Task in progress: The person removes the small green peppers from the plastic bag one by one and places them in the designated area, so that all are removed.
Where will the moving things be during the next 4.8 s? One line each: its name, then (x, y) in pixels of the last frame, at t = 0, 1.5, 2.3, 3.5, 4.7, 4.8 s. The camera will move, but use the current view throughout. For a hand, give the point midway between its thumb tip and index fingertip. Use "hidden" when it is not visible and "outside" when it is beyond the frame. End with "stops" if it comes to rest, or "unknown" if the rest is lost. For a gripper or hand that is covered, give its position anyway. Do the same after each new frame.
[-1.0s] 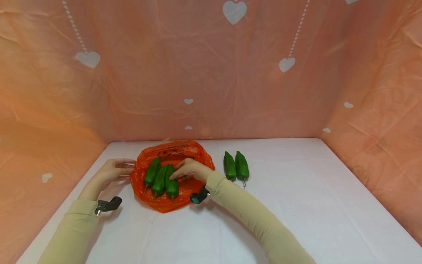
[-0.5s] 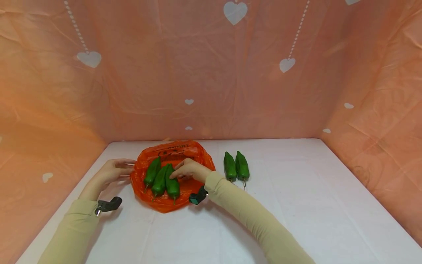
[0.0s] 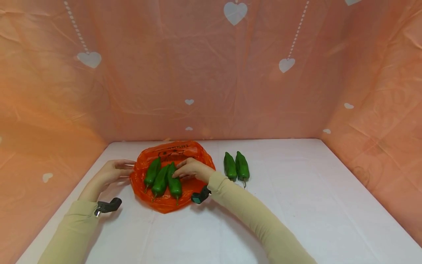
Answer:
green pepper: (174, 183) (180, 167) (200, 159) (229, 155) (249, 159) (250, 160)
right hand: (171, 173) (176, 157) (196, 149) (227, 146) (248, 151) (249, 152)

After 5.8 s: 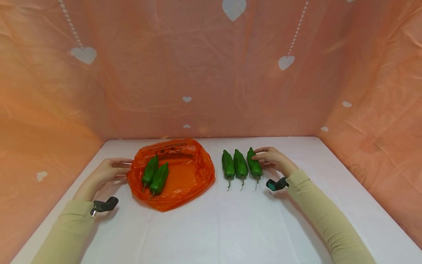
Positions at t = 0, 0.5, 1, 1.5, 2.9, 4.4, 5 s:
right hand: (250, 157) (250, 157) (250, 156) (252, 156) (242, 141) (184, 150) (178, 158)

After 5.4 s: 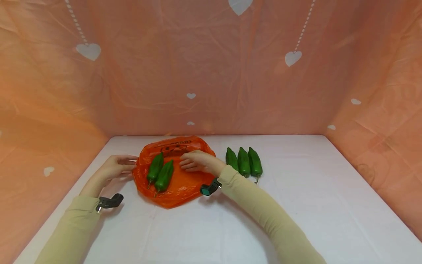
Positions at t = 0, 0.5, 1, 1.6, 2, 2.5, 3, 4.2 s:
right hand: (177, 159) (173, 158) (170, 159) (168, 161) (166, 163) stops

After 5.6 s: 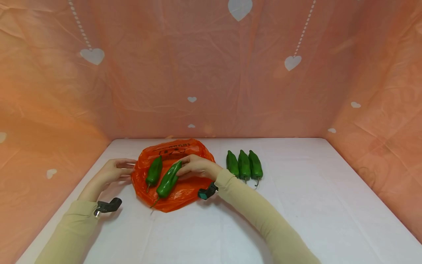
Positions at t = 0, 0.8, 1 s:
green pepper: (169, 180) (181, 170) hidden
right hand: (172, 172) (185, 159) unknown

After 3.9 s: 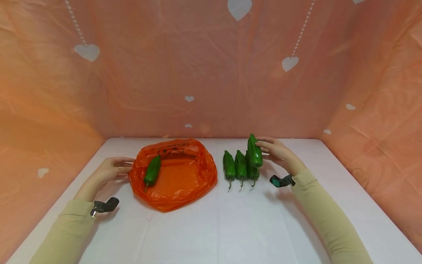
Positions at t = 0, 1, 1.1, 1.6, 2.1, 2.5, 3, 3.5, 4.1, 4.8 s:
green pepper: (255, 152) (265, 158) (266, 160) (265, 163) (263, 165) stops
right hand: (253, 141) (263, 149) (264, 150) (262, 154) (261, 156) (260, 156) (260, 157) (260, 157) (260, 156) (267, 144)

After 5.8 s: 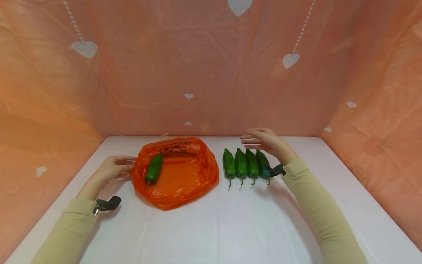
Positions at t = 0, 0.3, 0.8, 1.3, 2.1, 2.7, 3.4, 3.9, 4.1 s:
right hand: (242, 132) (228, 132) (205, 133) (188, 144) (168, 157) (163, 159) (160, 157) (156, 160) (153, 163)

